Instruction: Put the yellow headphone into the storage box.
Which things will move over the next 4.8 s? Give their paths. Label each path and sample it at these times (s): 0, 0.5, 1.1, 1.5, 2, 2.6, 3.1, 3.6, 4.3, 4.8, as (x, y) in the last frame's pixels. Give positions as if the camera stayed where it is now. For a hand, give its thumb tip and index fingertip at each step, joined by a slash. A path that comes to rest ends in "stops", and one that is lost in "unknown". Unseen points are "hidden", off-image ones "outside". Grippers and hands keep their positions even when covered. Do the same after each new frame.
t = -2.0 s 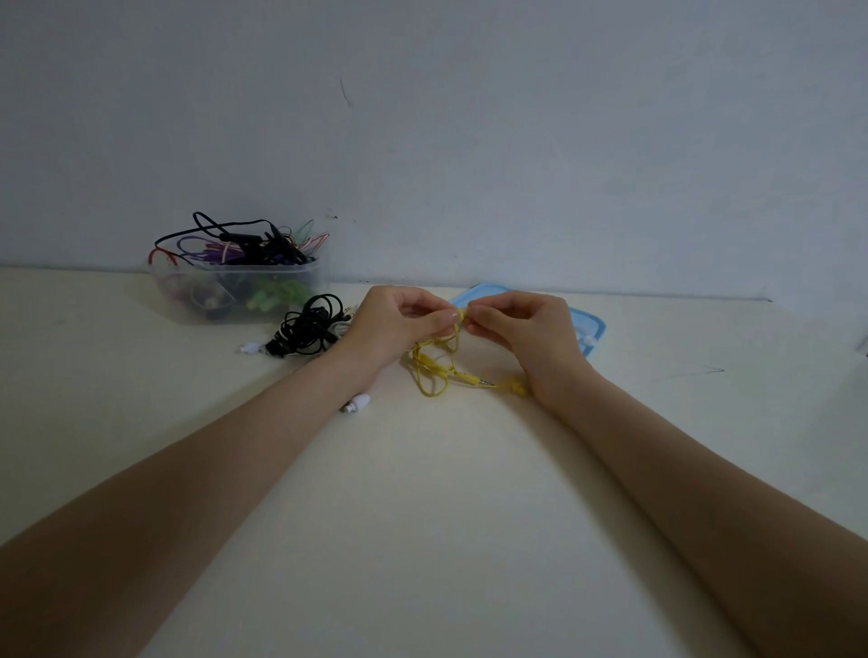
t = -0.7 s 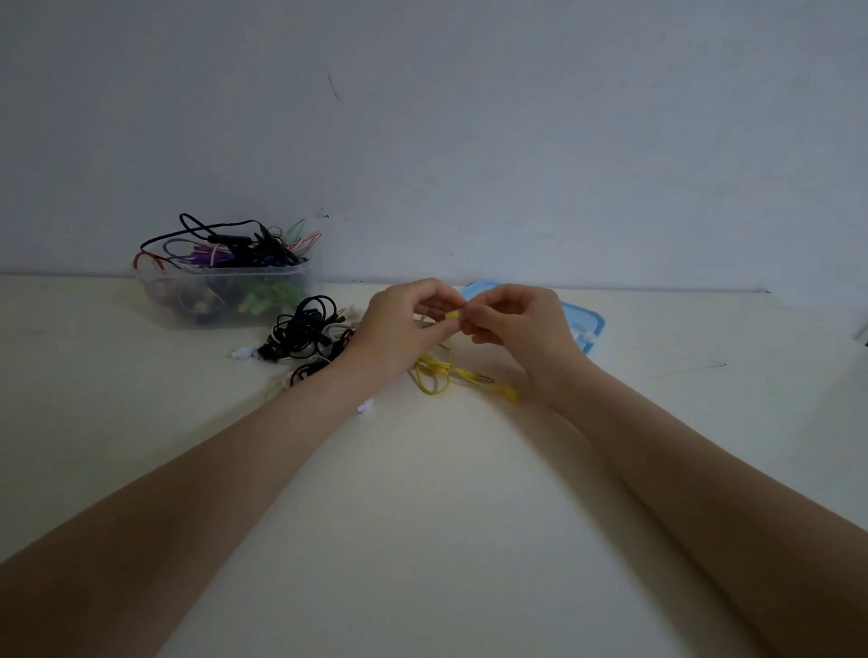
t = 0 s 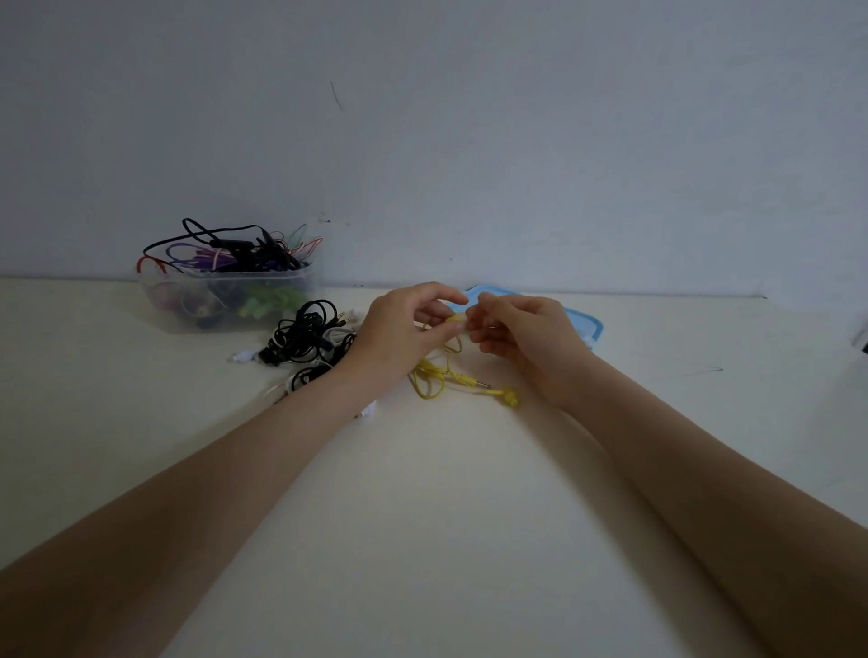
yellow earphones: (445, 370) (452, 379) (465, 381) (466, 383) (450, 374) (452, 375) (468, 382) (448, 370) stops
left hand: (467, 323)/(471, 300) (488, 346)/(489, 324) (505, 345)/(496, 336) (490, 340)/(493, 327) (465, 319)/(467, 307) (472, 327)/(476, 299) (495, 350)/(480, 338) (452, 318)/(463, 313) (475, 325)/(460, 320) (464, 319)/(465, 309)
right hand: (479, 296)/(469, 315) (521, 274)/(502, 304) (552, 307)/(538, 312) (556, 318)/(539, 316) (484, 311)/(472, 304) (481, 317)/(474, 307) (489, 387)/(508, 387) (483, 346)/(467, 342) (476, 340)/(454, 317) (479, 324)/(487, 320)

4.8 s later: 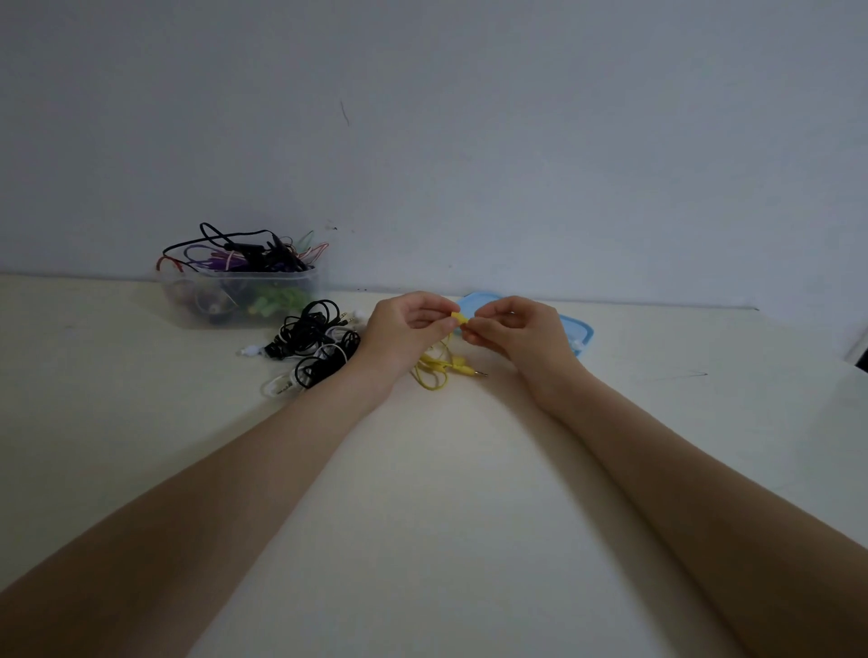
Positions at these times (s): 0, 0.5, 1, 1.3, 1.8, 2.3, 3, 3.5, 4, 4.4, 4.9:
right hand: (472, 324)/(479, 321) (475, 325)/(468, 318) (476, 325)/(470, 320) (476, 322)/(468, 319) (477, 320)/(469, 315) (476, 324)/(467, 322) (481, 320)/(472, 315) (478, 314)/(464, 309) (464, 319)/(460, 316) (462, 323)/(458, 320) (463, 333)/(460, 328)

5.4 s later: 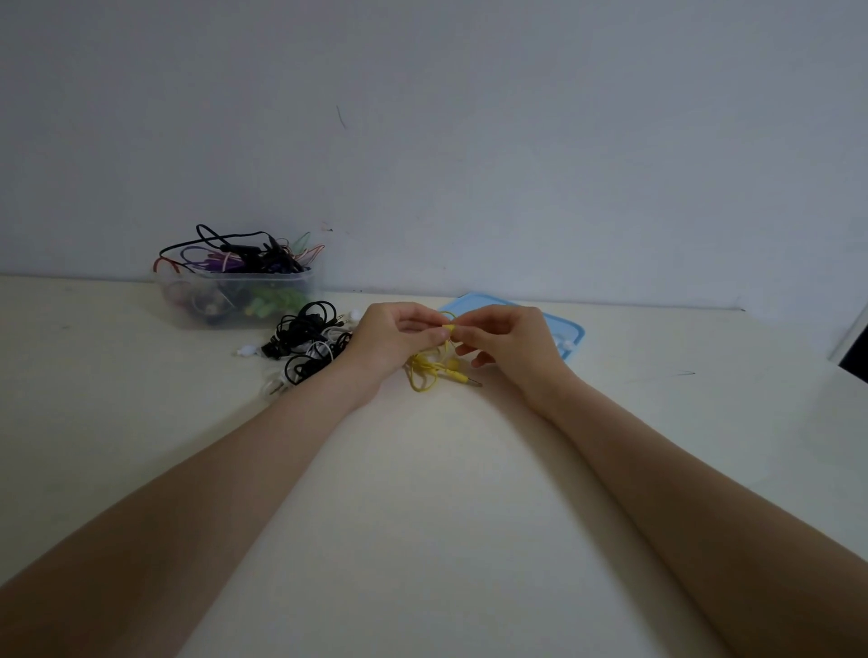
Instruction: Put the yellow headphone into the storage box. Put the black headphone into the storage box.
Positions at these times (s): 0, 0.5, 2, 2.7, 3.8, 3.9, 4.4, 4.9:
yellow earphones: (435, 365) (435, 365) (277, 164) (280, 245) (287, 248) stops
black earphones with rose-gold remote: (313, 361) (313, 361) (313, 361) (313, 361) (313, 361) (313, 361) (341, 344) (401, 293)
white earphones: (274, 385) (274, 385) (274, 385) (274, 385) (274, 385) (274, 385) (274, 385) (360, 344)
left hand: (447, 336)/(450, 323) (451, 333)/(451, 323) (281, 126)/(276, 119) (275, 231)/(258, 222) (256, 202)/(281, 213) (292, 243)/(316, 253) (330, 336)/(323, 339) (345, 289)/(356, 286)
right hand: (453, 332)/(451, 327) (452, 331)/(455, 330) (291, 137)/(289, 121) (278, 248)/(298, 260) (310, 220)/(303, 230) (319, 239)/(312, 253) (369, 340)/(363, 335) (423, 275)/(411, 265)

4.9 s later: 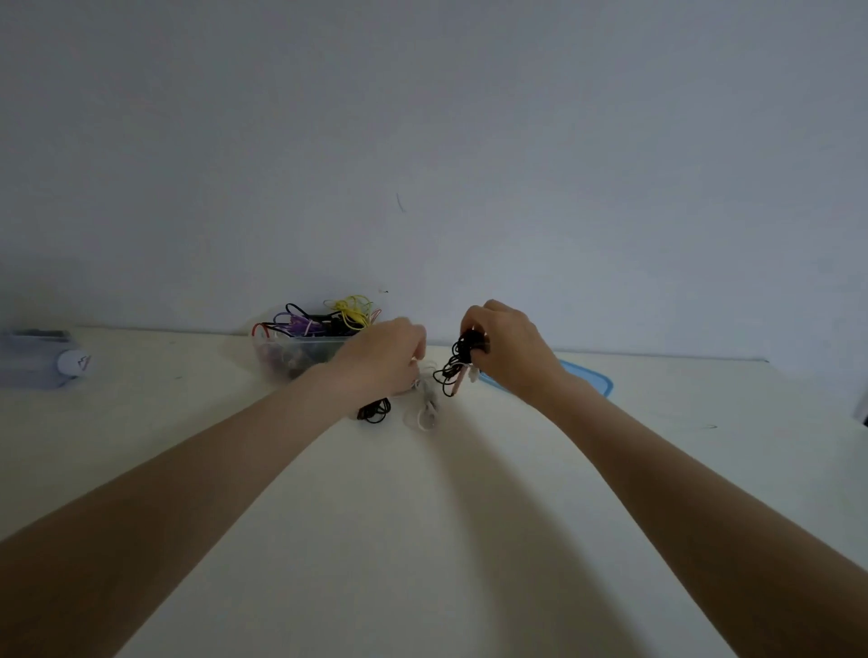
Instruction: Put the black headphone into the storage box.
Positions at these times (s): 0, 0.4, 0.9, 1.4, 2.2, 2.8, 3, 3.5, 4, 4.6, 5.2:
black earphones with rose-gold remote: (460, 362) (460, 341) (493, 344) (521, 390) (535, 434) (503, 415) (504, 417) (502, 412) (498, 411) (498, 423) (486, 418)
white earphones: (426, 404) (416, 399) (406, 396) hidden hidden hidden hidden hidden hidden hidden hidden
small black ear tip: hidden hidden (550, 398) hidden hidden (499, 372) stops
left hand: (411, 355)/(418, 351) (446, 389)/(439, 369) (401, 364)/(423, 370) (485, 346)/(490, 366) (506, 402)/(509, 399) (491, 378)/(490, 366) (498, 381)/(500, 368) (495, 377)/(496, 365) (495, 377)/(500, 364) stops
right hand: (475, 343)/(465, 334) (471, 332)/(465, 323) (514, 336)/(503, 334) (535, 388)/(529, 388) (546, 388)/(546, 387) (501, 380)/(500, 374) (507, 375)/(509, 369) (507, 368)/(501, 365) stops

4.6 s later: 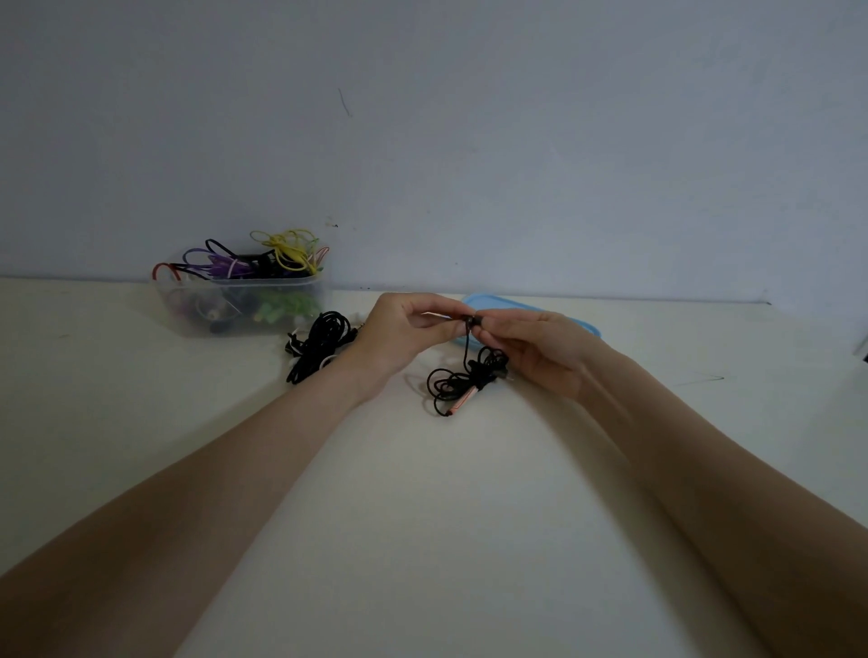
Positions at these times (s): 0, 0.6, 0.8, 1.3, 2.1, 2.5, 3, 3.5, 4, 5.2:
black earphones with rose-gold remote: (467, 380) (452, 374) stops

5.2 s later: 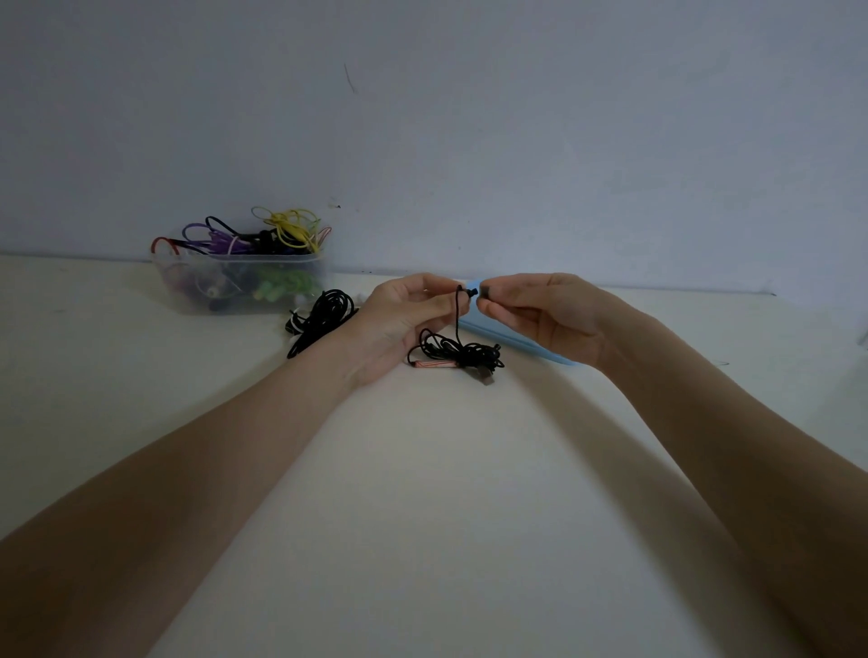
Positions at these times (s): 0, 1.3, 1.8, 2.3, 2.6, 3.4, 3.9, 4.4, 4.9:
left hand: (464, 298)/(463, 289) (466, 297)/(469, 298) (466, 303)/(470, 299) (461, 307)/(467, 306) (467, 303)/(466, 295) (468, 308)/(470, 294) (470, 301)/(479, 294) (474, 316)/(473, 303) (473, 315)/(477, 299)
right hand: (490, 298)/(482, 290) (486, 304)/(478, 296) (489, 311)/(479, 310) (481, 311)/(474, 309) (487, 305)/(477, 303) (490, 301)/(481, 295) (484, 305)/(478, 300) (486, 312)/(483, 307) (487, 312)/(486, 310)

